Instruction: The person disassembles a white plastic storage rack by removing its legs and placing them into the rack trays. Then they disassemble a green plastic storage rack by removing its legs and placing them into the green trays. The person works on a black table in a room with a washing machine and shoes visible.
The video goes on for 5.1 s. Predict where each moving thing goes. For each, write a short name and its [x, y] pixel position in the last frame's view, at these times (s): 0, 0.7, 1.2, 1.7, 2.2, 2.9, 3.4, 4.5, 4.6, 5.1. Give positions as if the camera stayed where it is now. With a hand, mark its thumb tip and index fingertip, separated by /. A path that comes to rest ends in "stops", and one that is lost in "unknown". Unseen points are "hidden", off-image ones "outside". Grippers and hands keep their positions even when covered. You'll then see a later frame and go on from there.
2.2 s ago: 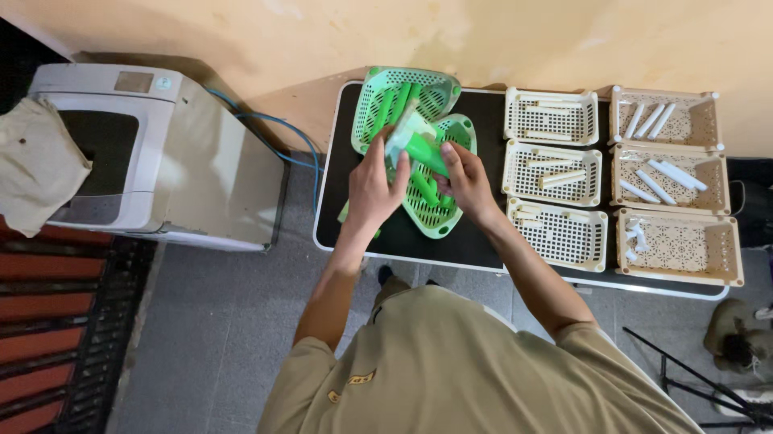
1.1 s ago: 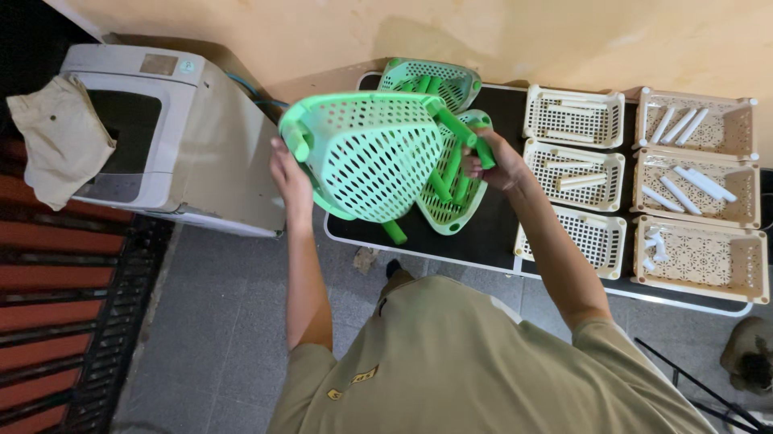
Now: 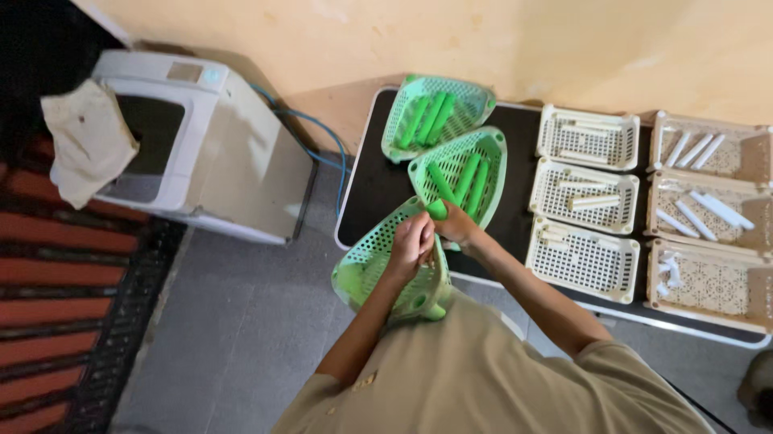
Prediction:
green triangular tray: [384, 265] [411, 145] [418, 133] [333, 108] [386, 138] [367, 191] [386, 185] [405, 212] [407, 206] [400, 150]
short green leg: [436, 210] [408, 230] [455, 170] [501, 181] [514, 151] [423, 161] [351, 123] stops
short green leg: hidden [418, 160] [424, 173] [455, 183] [483, 141] [407, 170] [356, 181] stops
short green leg: [432, 311] [435, 96] [451, 82] [347, 30] [448, 59] hidden hidden hidden hidden hidden
left hand: [422, 215]/[425, 237] [393, 144]/[403, 144] [403, 155]/[408, 156] [324, 140]/[325, 140] [336, 188]/[342, 178] [388, 252]/[384, 238] [388, 263]/[385, 244] [360, 239]/[367, 234] [351, 229]/[356, 226] [449, 235]/[426, 205]
right hand: [424, 224]/[424, 215] [404, 237]/[403, 226] [432, 186]/[430, 172] [474, 188]/[469, 181] [499, 140]/[495, 150] [413, 174]/[419, 159] [503, 109]/[484, 108] [489, 215]/[487, 181] [482, 224]/[482, 201] [470, 203]/[476, 188]

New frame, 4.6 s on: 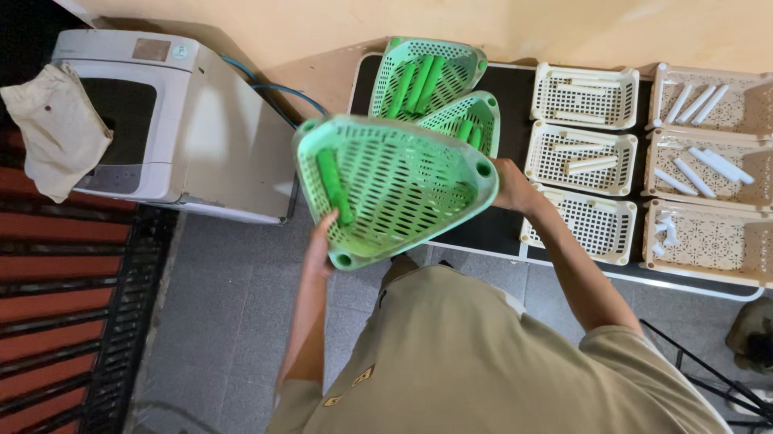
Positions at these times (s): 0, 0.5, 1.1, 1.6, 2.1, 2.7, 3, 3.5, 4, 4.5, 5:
green triangular tray: [393, 187] [378, 130] [377, 121] [382, 101] [371, 109] [367, 113] [365, 142] [380, 182] [384, 199] [380, 198] [375, 188]
short green leg: hidden hidden [465, 179] [455, 193] [468, 187] [373, 180] stops
left hand: [337, 215]/[343, 211] [434, 220]/[407, 191] [436, 202]/[413, 197] [387, 202]/[373, 215] [381, 199]/[366, 214] [387, 190]/[382, 198] [393, 211]/[388, 213] [371, 212]/[360, 193] [336, 206]/[327, 194] [339, 208]/[327, 196] [334, 213]/[325, 212]
right hand: [471, 200]/[470, 176] [456, 182]/[461, 165] [450, 197]/[451, 174] [461, 219]/[442, 219] [465, 207]/[455, 220] [402, 103]/[408, 43] [427, 167]/[437, 138] [418, 201]/[423, 178] [414, 205]/[420, 183] [415, 212]/[422, 197] [447, 230]/[454, 218]

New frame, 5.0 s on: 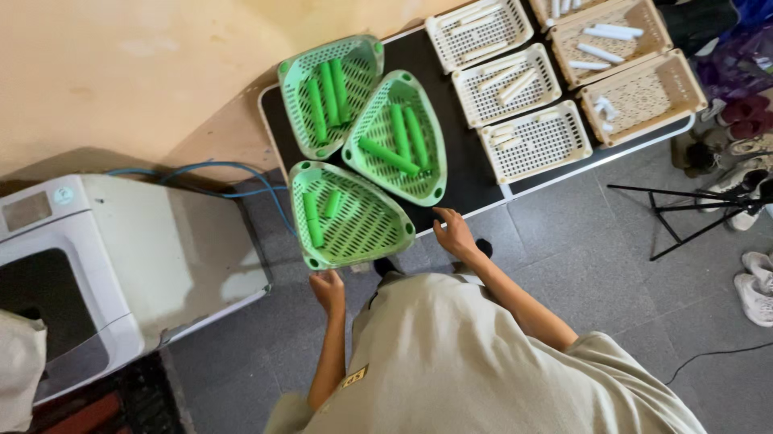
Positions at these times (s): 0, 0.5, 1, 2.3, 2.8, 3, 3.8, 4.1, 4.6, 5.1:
green triangular tray: [344, 217] [322, 231] [336, 223] stops
left hand: [326, 262]/[316, 266] [338, 262]/[316, 267] [457, 212]/[439, 201] [467, 205]/[448, 191] [570, 149]/[556, 132] [600, 136]/[588, 119] [642, 119]/[628, 104] [636, 133]/[620, 120] [676, 137]/[670, 120] [670, 142]/[662, 132]
right hand: [436, 223]/[436, 208] [477, 197]/[474, 184] [543, 191]/[544, 168] [527, 186]/[522, 160] [648, 124]/[653, 97] [668, 114]/[673, 86] [682, 96]/[683, 73] [657, 109]/[654, 89] [645, 104]/[642, 94] [653, 122]/[653, 101]

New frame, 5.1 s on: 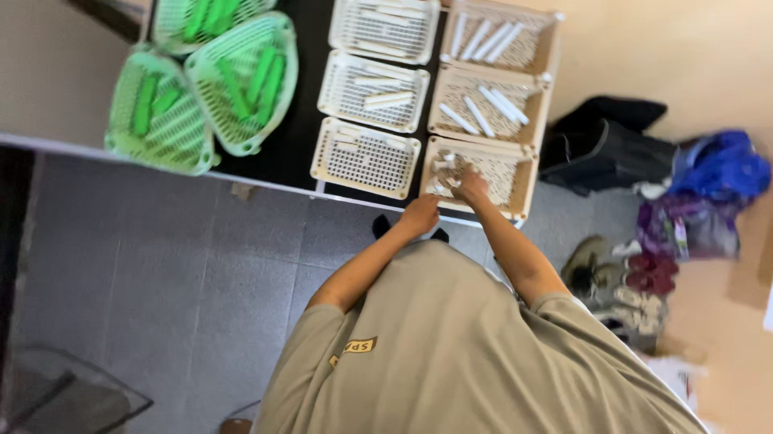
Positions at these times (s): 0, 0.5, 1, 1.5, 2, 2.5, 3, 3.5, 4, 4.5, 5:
beige floral-pattern tray: [478, 177] [478, 177] [478, 177] [478, 177] [478, 177] [478, 177] [478, 177] [465, 163] [460, 167] [460, 169] [462, 37]
small white plastic foot: hidden hidden hidden hidden hidden hidden hidden hidden hidden [573, 139] [590, 102]
left hand: [441, 209]/[442, 196] [439, 197]/[440, 186] [450, 174]/[452, 145] [445, 176]/[453, 151] [450, 170]/[458, 162] [483, 152]/[491, 138] [506, 115]/[505, 105] [489, 201]/[502, 186] [477, 195]/[481, 191] [469, 207]/[475, 205] [461, 77]/[462, 57]
right hand: [452, 183]/[468, 163] [493, 188]/[493, 175] [505, 176]/[488, 180] [457, 159]/[460, 142] [465, 165]/[474, 163] [488, 137]/[477, 141] [515, 108]/[517, 99] [499, 107]/[504, 88] [500, 107]/[502, 103] [568, 136]/[570, 130] [581, 111]/[595, 92]

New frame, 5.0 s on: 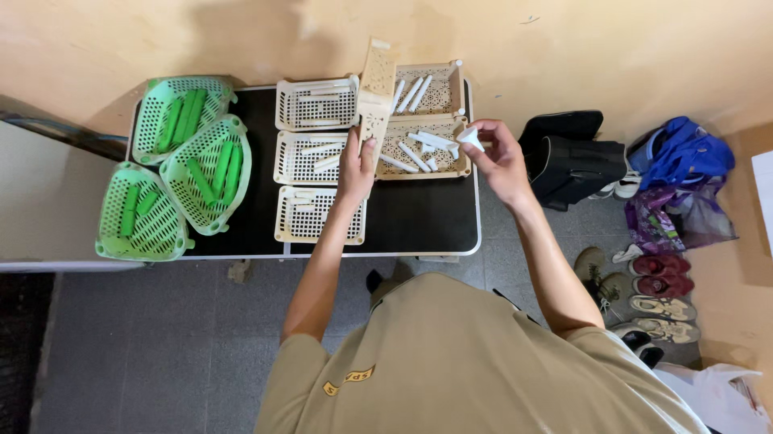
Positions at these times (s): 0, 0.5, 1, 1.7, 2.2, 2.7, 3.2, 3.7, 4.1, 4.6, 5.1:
beige floral-pattern tray: [374, 108] [382, 147] [387, 143] [394, 175] [389, 183] [337, 190] [333, 184] [360, 184] [358, 193] [361, 206] [320, 202]
small white plastic foot: [471, 139] [456, 145] [424, 141] [408, 168] [384, 162] [318, 184] [308, 187] [331, 205] [328, 219] [315, 224] [276, 221]
small white plastic foot: hidden hidden hidden hidden hidden hidden [421, 144] [420, 130] [419, 143] [409, 156] [355, 140]
left hand: [370, 140]/[368, 125] [375, 170]/[376, 159] [382, 177]/[377, 160] [376, 196]/[381, 181] [381, 197]/[368, 178] [335, 204]/[317, 194] [331, 205]/[308, 193] [356, 218]/[332, 196] [354, 229]/[331, 208] [345, 237]/[323, 215] [313, 229]/[285, 215]
right hand: [466, 147]/[472, 130] [462, 148]/[465, 146] [430, 144]/[436, 126] [417, 194]/[423, 134] [417, 146]/[399, 121] [424, 159]/[429, 145] [416, 142]/[422, 131] [413, 138]/[430, 119] [411, 149]/[431, 133] [416, 165]/[385, 129] [433, 141]/[443, 131]

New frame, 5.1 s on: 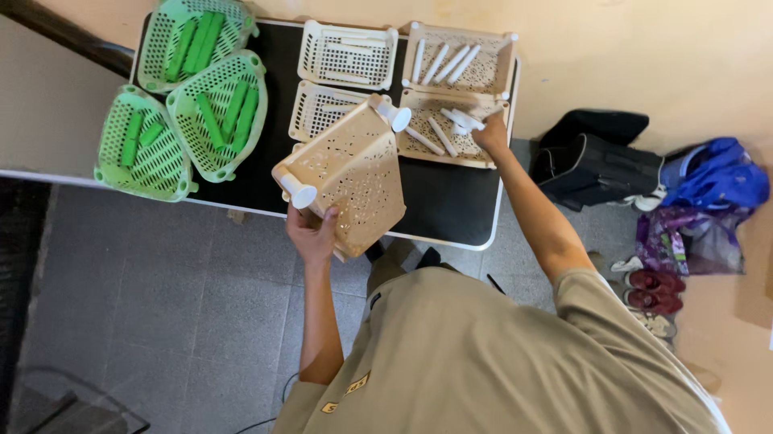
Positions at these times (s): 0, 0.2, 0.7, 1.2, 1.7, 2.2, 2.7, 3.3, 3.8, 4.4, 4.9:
beige floral-pattern tray: [347, 178] [342, 167] [341, 115] [377, 1] [386, 41] [336, 58] [296, 98] [290, 109] [316, 120] [312, 149] [436, 181]
small white plastic foot: [298, 192] [298, 183] [282, 108] outside [264, 15] [214, 77] [175, 126] [157, 142] [189, 143] [206, 170] [476, 212]
small white plastic foot: [395, 116] [392, 104] [371, 24] hidden hidden hidden outside outside [243, 4] [272, 43] [500, 136]
small white plastic foot: hidden hidden [472, 115] [464, 118] [447, 153] [418, 161] [381, 190] [374, 212] [390, 224] [381, 246] hidden
small white plastic foot: hidden hidden hidden hidden hidden hidden hidden [446, 97] [441, 126] [420, 158] hidden
left hand: [336, 206]/[308, 185] [335, 196]/[307, 175] [322, 126]/[301, 111] [336, 11]/outside [340, 55]/[324, 40] [293, 96]/[279, 81] [249, 136]/[240, 127] [236, 150]/[229, 142] [260, 157]/[252, 139] [276, 186]/[259, 171] [449, 221]/[440, 207]
right hand: [470, 125]/[482, 115] [477, 130]/[482, 114] [471, 112]/[480, 112] [461, 126]/[468, 106] [443, 160]/[458, 146] [433, 154]/[410, 142] [455, 133]/[448, 117] [448, 104]/[451, 89] [442, 128]/[439, 111] [419, 151]/[404, 141] [537, 184]/[506, 175]

